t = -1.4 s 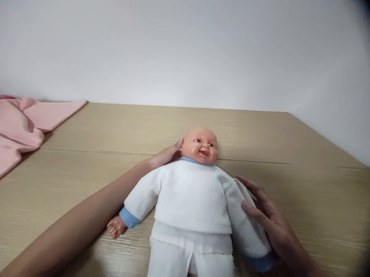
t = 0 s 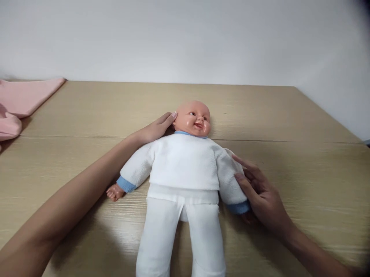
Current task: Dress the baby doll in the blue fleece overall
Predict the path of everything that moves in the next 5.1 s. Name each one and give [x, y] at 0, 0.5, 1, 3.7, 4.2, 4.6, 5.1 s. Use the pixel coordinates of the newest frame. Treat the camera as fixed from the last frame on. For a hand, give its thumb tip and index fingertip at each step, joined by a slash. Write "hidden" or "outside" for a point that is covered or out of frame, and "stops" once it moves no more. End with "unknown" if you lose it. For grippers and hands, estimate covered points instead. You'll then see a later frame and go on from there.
baby doll in white clothes: [183, 187] [183, 184] [183, 185] [199, 230] stops
left hand: [179, 111]/[180, 123] [176, 114]/[175, 118] [179, 131]/[177, 114] unknown
right hand: [235, 173]/[231, 157] [239, 167]/[231, 159] [237, 172]/[230, 160] unknown

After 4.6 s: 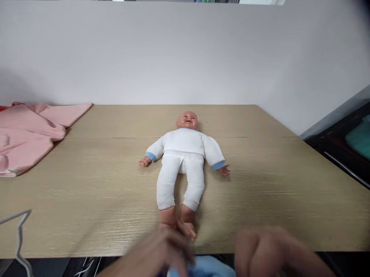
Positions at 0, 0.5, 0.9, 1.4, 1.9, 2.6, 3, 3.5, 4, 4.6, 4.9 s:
blue fleece overall: hidden [194, 148] [184, 123] [201, 145] [205, 146] [199, 148] [199, 151] stops

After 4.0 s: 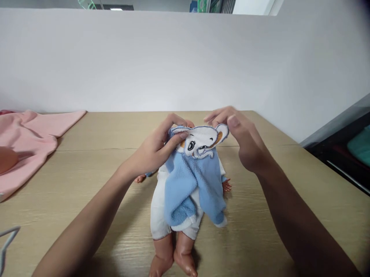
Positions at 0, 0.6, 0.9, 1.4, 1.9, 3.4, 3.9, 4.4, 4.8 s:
blue fleece overall: [195, 173] [195, 176] [197, 174] [201, 171] [193, 167] [199, 152] [202, 160] [200, 159] [200, 186]
left hand: [186, 133]/[190, 128] [193, 155]/[194, 151] [190, 139]/[194, 139] [188, 179]/[174, 171] [189, 160]/[189, 162] [200, 154]/[188, 154] [188, 139]/[184, 132] [188, 141]/[192, 138] [179, 163]/[181, 156]
right hand: [220, 121]/[213, 131] [197, 155]/[196, 151] [200, 144]/[193, 144] [190, 153]/[185, 140] [202, 129]/[190, 133] [199, 140]/[195, 135] [194, 148]/[187, 139] [195, 148]/[188, 134] [191, 168]/[186, 160]

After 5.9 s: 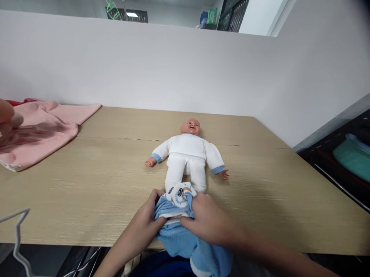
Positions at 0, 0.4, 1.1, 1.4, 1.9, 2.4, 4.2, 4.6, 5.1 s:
blue fleece overall: [186, 231] [184, 226] [189, 211] [193, 200] [192, 201] [198, 199] [204, 189] [201, 189] [200, 184]
left hand: [166, 216]/[168, 200] [169, 212]/[166, 192] [164, 199]/[165, 184] [170, 197]/[167, 192] [166, 198]/[165, 181] [166, 187]/[161, 188] [211, 177]/[203, 179] [201, 172]/[204, 175] [203, 177]/[208, 179]
right hand: [182, 217]/[176, 213] [184, 223]/[173, 192] [188, 199]/[182, 189] [185, 192]/[186, 186] [194, 189]/[190, 186] [203, 180]/[196, 176] [221, 176]/[211, 178] [217, 174]/[204, 178] [214, 172]/[203, 181]

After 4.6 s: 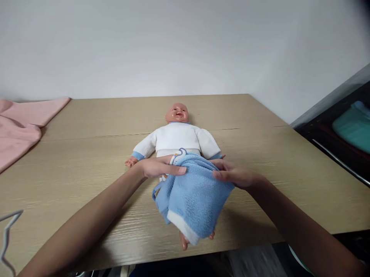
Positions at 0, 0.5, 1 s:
left hand: [188, 173]/[195, 171] [190, 181]/[200, 176] [196, 186]/[201, 178]

